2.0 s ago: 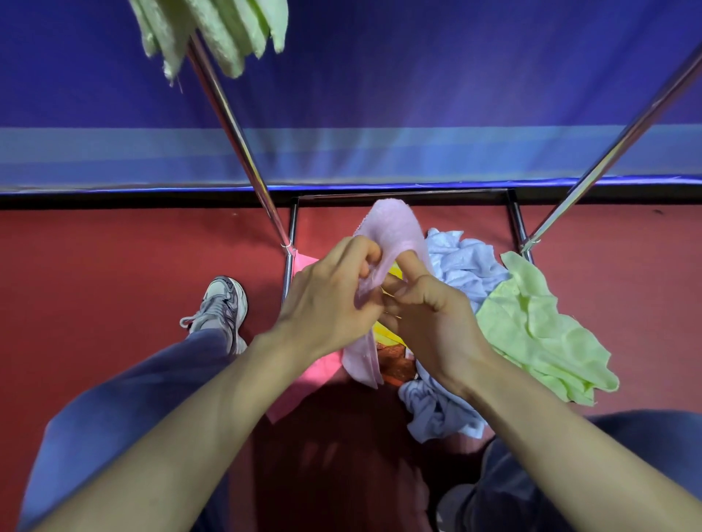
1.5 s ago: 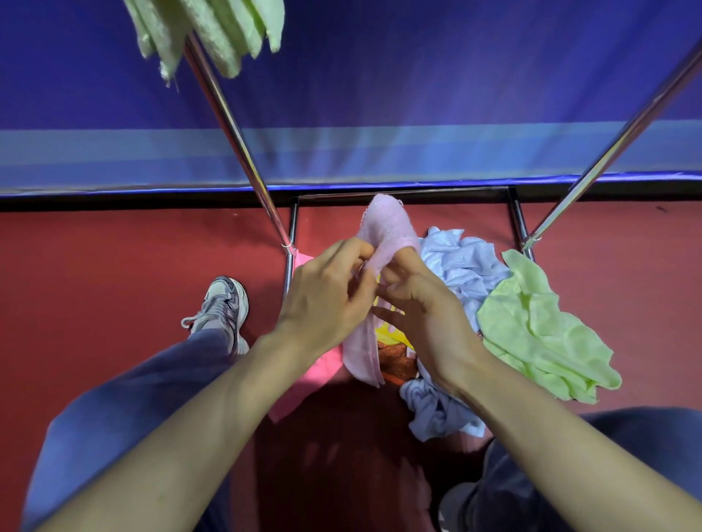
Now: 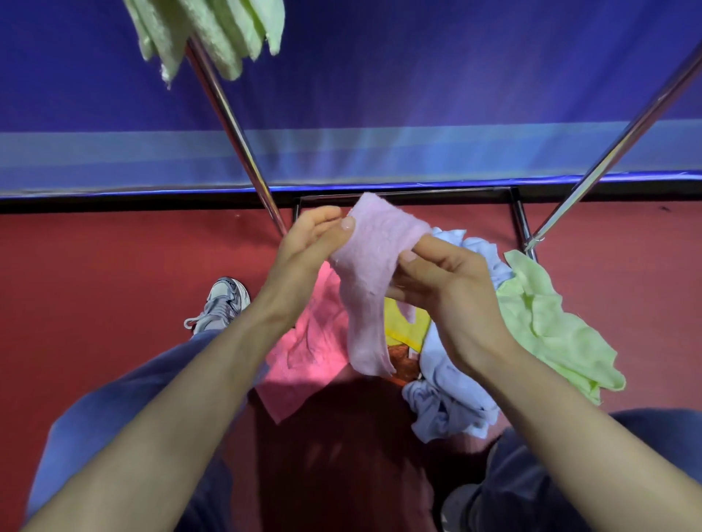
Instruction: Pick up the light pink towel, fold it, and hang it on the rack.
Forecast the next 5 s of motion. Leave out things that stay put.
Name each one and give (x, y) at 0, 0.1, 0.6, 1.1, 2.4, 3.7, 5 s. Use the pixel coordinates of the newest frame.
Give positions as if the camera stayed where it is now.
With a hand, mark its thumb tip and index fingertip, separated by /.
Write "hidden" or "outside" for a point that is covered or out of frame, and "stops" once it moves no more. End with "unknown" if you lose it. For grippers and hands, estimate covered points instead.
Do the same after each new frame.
light pink towel: (371, 269) (373, 273) (360, 283) (349, 279) (404, 240) (388, 246) (402, 236)
left hand: (349, 222)/(349, 218) (362, 237)/(368, 241) (359, 248)/(364, 234) (356, 238)/(353, 233) (389, 274)/(385, 270) (364, 266)/(361, 254) (367, 297)/(362, 283)
right hand: (400, 255)/(389, 268) (400, 256)/(391, 266) (392, 303)/(408, 275) (379, 328)/(348, 293) (402, 265)/(410, 275) (392, 268)/(411, 306) (425, 237)/(447, 256)

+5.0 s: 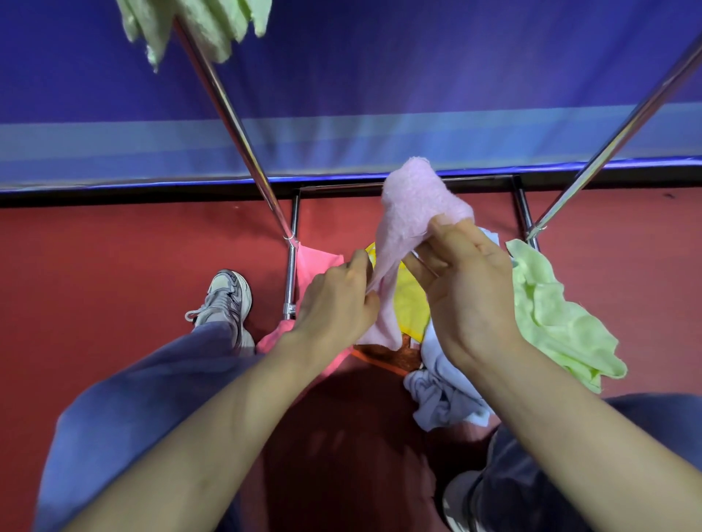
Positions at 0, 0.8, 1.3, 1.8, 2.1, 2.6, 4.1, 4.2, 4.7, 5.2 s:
light pink towel: (404, 225) (396, 228) (377, 247) (388, 263) (398, 265) (416, 268) (433, 265) (437, 271) (439, 266) (455, 272)
left hand: (369, 287)/(363, 273) (378, 262)/(364, 222) (360, 260)/(367, 230) (370, 268)/(385, 247) (378, 265)/(388, 242) (365, 289)/(359, 294) (383, 297)/(381, 288) (383, 301)/(383, 289) (364, 306)/(371, 285) (365, 327)/(361, 323)
right hand: (428, 225)/(450, 244) (412, 245)/(432, 242) (376, 283)/(402, 261) (388, 272)/(407, 244) (396, 259)/(408, 225) (459, 239)/(451, 218) (485, 225)/(477, 204) (491, 222)/(483, 201) (502, 215)/(494, 198) (543, 206)/(536, 173)

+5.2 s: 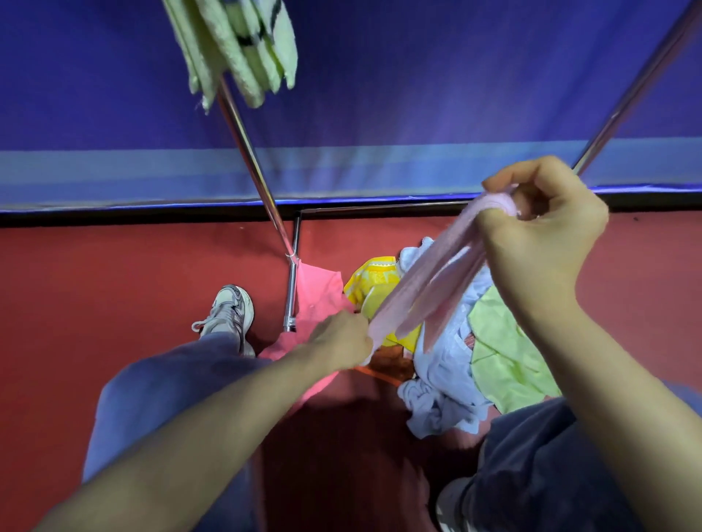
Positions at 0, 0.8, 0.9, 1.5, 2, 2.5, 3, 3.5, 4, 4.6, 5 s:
light pink towel: (437, 274) (599, 517) outside (547, 424) (466, 336) hidden outside outside outside outside outside

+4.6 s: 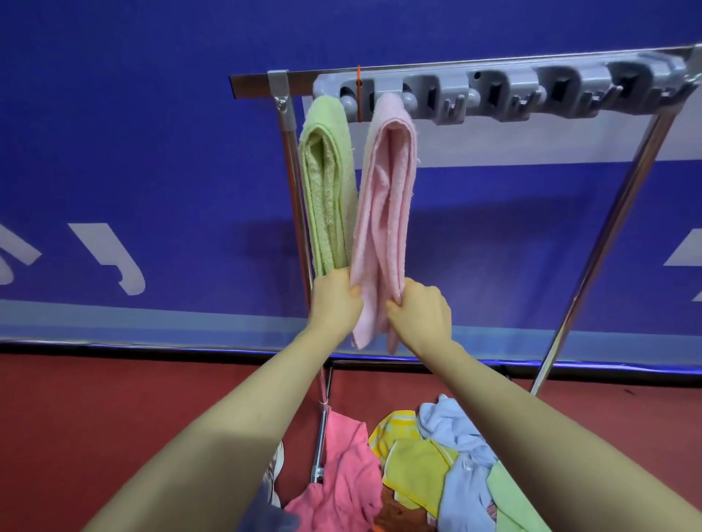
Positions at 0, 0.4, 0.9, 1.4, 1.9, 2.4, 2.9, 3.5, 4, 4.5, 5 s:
light pink towel: (386, 219) (387, 222) (388, 223) (385, 219) (386, 215) (394, 222) (394, 210) (393, 216) (409, 235) (412, 295) (412, 295)
left hand: (350, 289)/(358, 293) (364, 316)/(370, 325) (358, 319)/(350, 330) (373, 345)/(373, 344) (373, 348)/(379, 348) (392, 139)/(374, 121) (363, 82)/(381, 70) (374, 98)/(402, 95) (400, 164)/(385, 117) (406, 448)/(414, 446) (401, 498)/(405, 500)
right hand: (397, 302)/(400, 305) (381, 311)/(388, 320) (412, 315)/(416, 323) (367, 327)/(387, 336) (368, 334)/(389, 326) (390, 334)/(397, 323) (394, 326)/(398, 318) (398, 329)/(401, 319) (397, 368)/(401, 371) (439, 464)/(440, 467) (452, 501)/(457, 512)

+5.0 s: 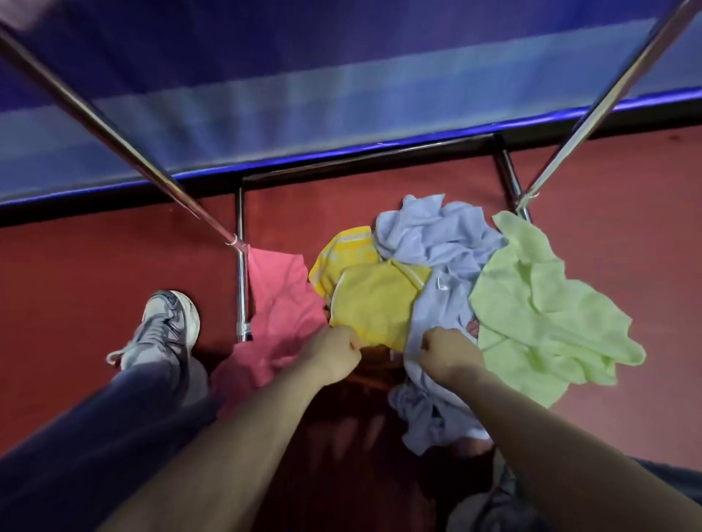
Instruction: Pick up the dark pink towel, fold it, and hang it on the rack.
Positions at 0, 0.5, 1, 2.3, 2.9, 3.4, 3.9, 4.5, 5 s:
dark pink towel: (280, 318) (280, 318) (280, 318) (283, 327) (428, 515) hidden hidden hidden hidden
plain yellow cloth with white trim: (376, 304) (380, 299) (387, 302) (367, 324) stops
left hand: (350, 351)/(359, 348) (337, 321)/(337, 305) (387, 350)/(387, 348) (330, 341)/(332, 345) (427, 406)/(362, 313) unknown
right hand: (421, 341)/(428, 348) (406, 328)/(413, 327) (372, 353)/(391, 339) (377, 381)/(379, 367) (407, 261)/(389, 257) unknown

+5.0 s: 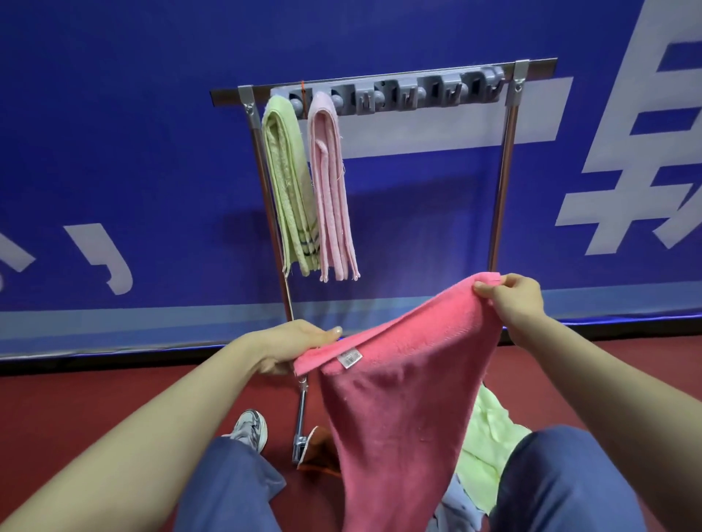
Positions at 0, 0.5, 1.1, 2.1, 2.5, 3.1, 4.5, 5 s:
dark pink towel: (404, 400) (407, 414) (407, 418) (435, 452) (396, 422) (393, 367) (385, 415) (376, 419)
left hand: (350, 336)/(341, 361) (330, 375)/(321, 371) (310, 365)/(310, 369) (370, 367)/(367, 348) (392, 358)/(384, 367) (326, 292)/(309, 301) (326, 392)/(321, 403) (363, 384)/(351, 398)
right hand: (474, 285)/(486, 290) (479, 293)/(490, 304) (479, 306)/(491, 313) (432, 334)/(439, 343) (400, 313)/(404, 320) (480, 232)/(483, 235) (437, 348)/(440, 356) (374, 379)/(375, 385)

